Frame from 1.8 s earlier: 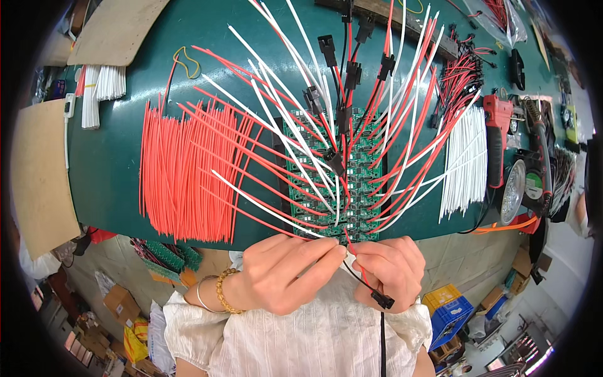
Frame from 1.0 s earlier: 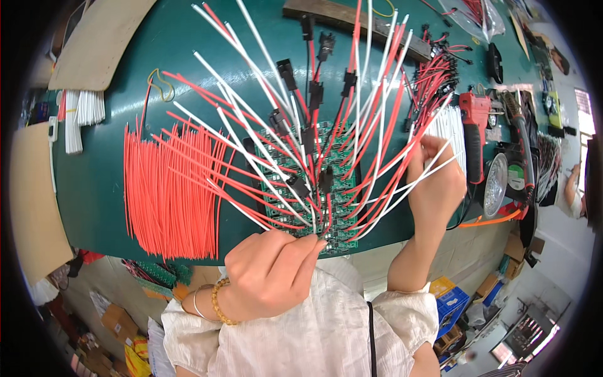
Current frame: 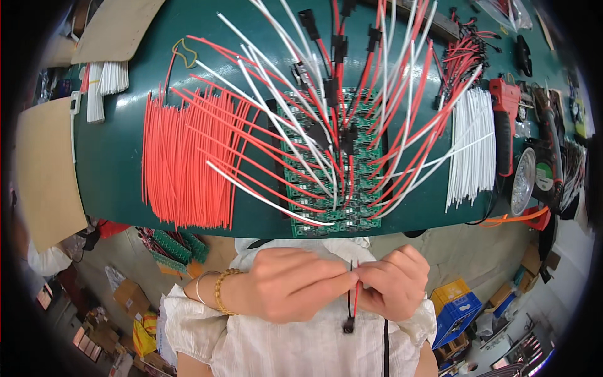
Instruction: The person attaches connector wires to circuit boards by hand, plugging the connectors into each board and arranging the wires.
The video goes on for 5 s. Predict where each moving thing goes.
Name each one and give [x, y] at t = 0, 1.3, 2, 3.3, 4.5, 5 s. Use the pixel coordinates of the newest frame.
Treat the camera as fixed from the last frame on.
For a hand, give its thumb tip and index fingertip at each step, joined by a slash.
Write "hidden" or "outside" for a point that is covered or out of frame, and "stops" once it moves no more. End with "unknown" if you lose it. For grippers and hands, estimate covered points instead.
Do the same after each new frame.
red and black connector wire: [352, 302] [344, 272] [339, 273] [308, 218] [308, 218] hidden
red and black connector wire: hidden hidden hidden hidden [289, 272] [291, 208]
left hand: [331, 283]/[344, 275] [315, 265]/[327, 250] [317, 256]/[327, 243] [347, 222]/[287, 132] [270, 261]/[271, 249] [266, 190]/[263, 169]
right hand: [354, 270]/[358, 272] [358, 245]/[352, 235] [358, 242]/[353, 232] [447, 132]/[453, 136] [296, 254]/[294, 245] [298, 190]/[290, 166]

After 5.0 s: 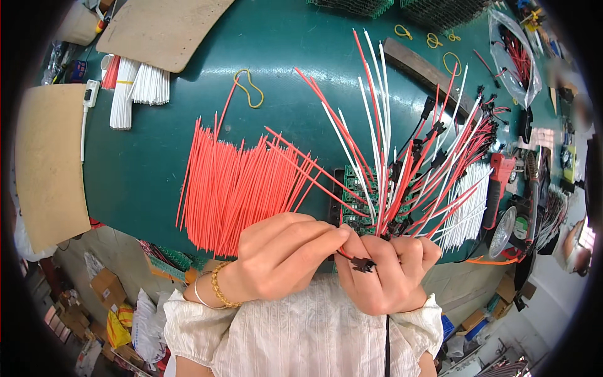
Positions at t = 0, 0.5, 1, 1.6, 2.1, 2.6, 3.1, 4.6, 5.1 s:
red and black connector wire: [351, 258] [324, 187] [351, 162] [325, 144] [315, 138] [316, 139] [315, 152] [377, 171] [381, 162]
left hand: [325, 239]/[335, 229] [322, 193]/[315, 189] [342, 166]/[337, 163] [337, 164]/[335, 155] [328, 157]/[325, 152] [329, 158]/[328, 152] [328, 164]/[320, 162] [359, 188]/[353, 184] [349, 169]/[345, 166]
right hand: [351, 242]/[352, 226] [342, 226]/[366, 198] [343, 224]/[376, 194] [339, 225]/[371, 195] stops

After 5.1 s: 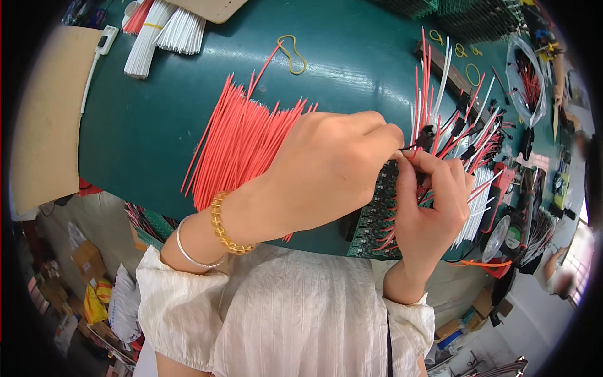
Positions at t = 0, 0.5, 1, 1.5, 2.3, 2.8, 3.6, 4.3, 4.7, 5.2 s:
red and black connector wire: [415, 146] [411, 145] [412, 145] [426, 134] [421, 118] stops
red and black connector wire: hidden hidden hidden hidden hidden [514, 107] [474, 209] [424, 154] [424, 152] [410, 132]
left hand: [380, 150]/[379, 145] [376, 150]/[377, 145] [378, 148]/[375, 145] [387, 144]/[383, 141] [368, 131]/[361, 124] [351, 130]/[348, 126] [401, 192]/[406, 181] [378, 153]/[375, 148] [376, 153]/[374, 150] [376, 154]/[369, 149]
right hand: [402, 163]/[408, 157] [400, 164]/[407, 155] [402, 164]/[406, 156] [433, 183]/[449, 168] [470, 139]/[473, 142] [517, 117]/[516, 126] [418, 192]/[430, 196] [410, 154]/[417, 154] [407, 153]/[413, 153] [479, 183]/[490, 172]

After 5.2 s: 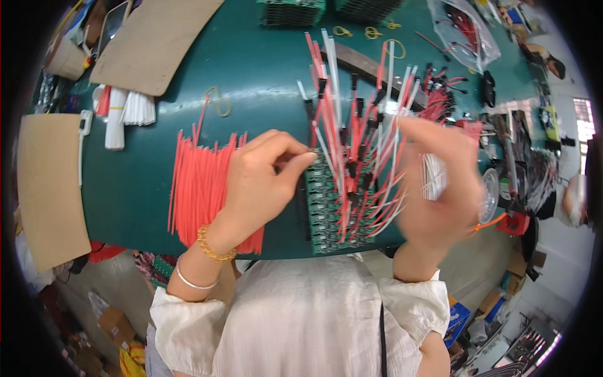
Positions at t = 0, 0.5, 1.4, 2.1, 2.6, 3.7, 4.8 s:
red and black connector wire: hidden hidden [455, 234] [329, 165] [325, 164] [315, 124] [315, 124]
left hand: [312, 156]/[304, 155] [304, 150]/[294, 154] [414, 256]/[415, 239] [312, 177]/[309, 170] [310, 173]/[307, 166] [309, 158]/[296, 165] [370, 266]/[373, 253]
right hand: [410, 146]/[413, 130] [410, 158]/[419, 169] [443, 225]/[444, 228] [341, 167]/[342, 166] [338, 161]/[340, 162] [434, 97]/[442, 112] [378, 256]/[389, 253]

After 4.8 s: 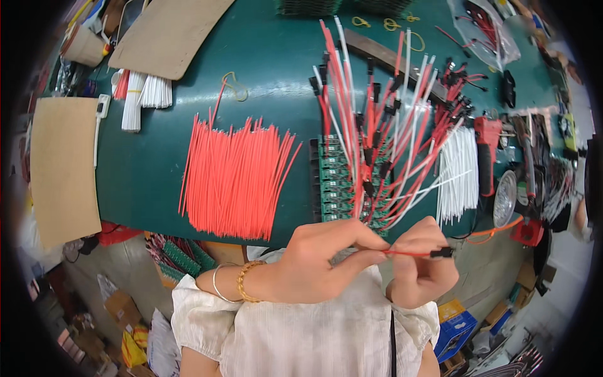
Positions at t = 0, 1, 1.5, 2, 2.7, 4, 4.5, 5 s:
red and black connector wire: [415, 254] [345, 224] [346, 220] [336, 136] stops
red and black connector wire: hidden hidden hidden hidden [494, 198] [336, 219] [336, 212] [330, 177]
left hand: [376, 260]/[381, 246] [313, 215]/[318, 194] [316, 209]/[319, 194] [315, 179]/[313, 177] [340, 217]/[334, 212] [314, 233]/[319, 217] [316, 223]/[317, 211] [323, 208]/[324, 199]
right hand: [387, 251]/[397, 247] [360, 224]/[349, 201] [360, 219]/[349, 196] [471, 147]/[471, 146] [512, 190]/[507, 187] [347, 232]/[349, 219] [351, 222]/[352, 208] [420, 232]/[421, 224]

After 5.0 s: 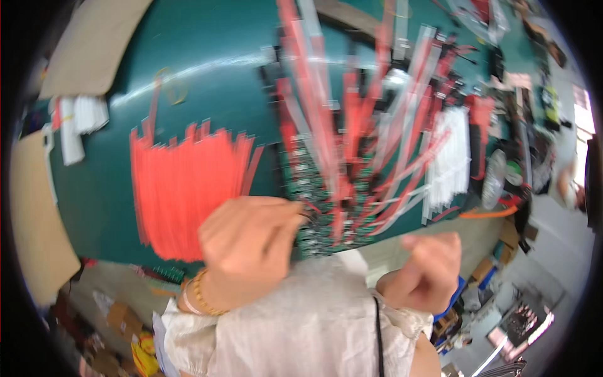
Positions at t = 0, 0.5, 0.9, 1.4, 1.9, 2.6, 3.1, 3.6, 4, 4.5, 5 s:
red and black connector wire: [307, 209] [271, 133] [271, 133] [271, 133] [271, 133] hidden hidden hidden hidden hidden hidden
red and black connector wire: hidden [436, 221] [457, 271] [328, 291] [324, 264] [295, 197] [253, 204] [253, 204] [253, 204] [253, 204] [266, 202]
red and black connector wire: hidden hidden hidden hidden hidden hidden hidden [322, 294] [313, 281] [313, 262] [278, 184]
left hand: [300, 222]/[300, 217] [272, 194]/[263, 200] [322, 269]/[319, 263] [303, 268]/[310, 256] [287, 251]/[293, 236] [299, 213]/[288, 214] [285, 234]/[279, 234] [298, 277]/[311, 268] [284, 266]/[296, 252] [302, 249]/[301, 240] [306, 216]/[280, 204]
right hand: [413, 239]/[416, 235] [442, 221]/[445, 215] [439, 256]/[450, 253] [331, 263]/[333, 264] [328, 248]/[332, 241] [448, 163]/[450, 166] [475, 182]/[473, 180] [323, 259]/[327, 257] [320, 247]/[316, 237] [336, 241]/[332, 238] [422, 140]/[430, 148]

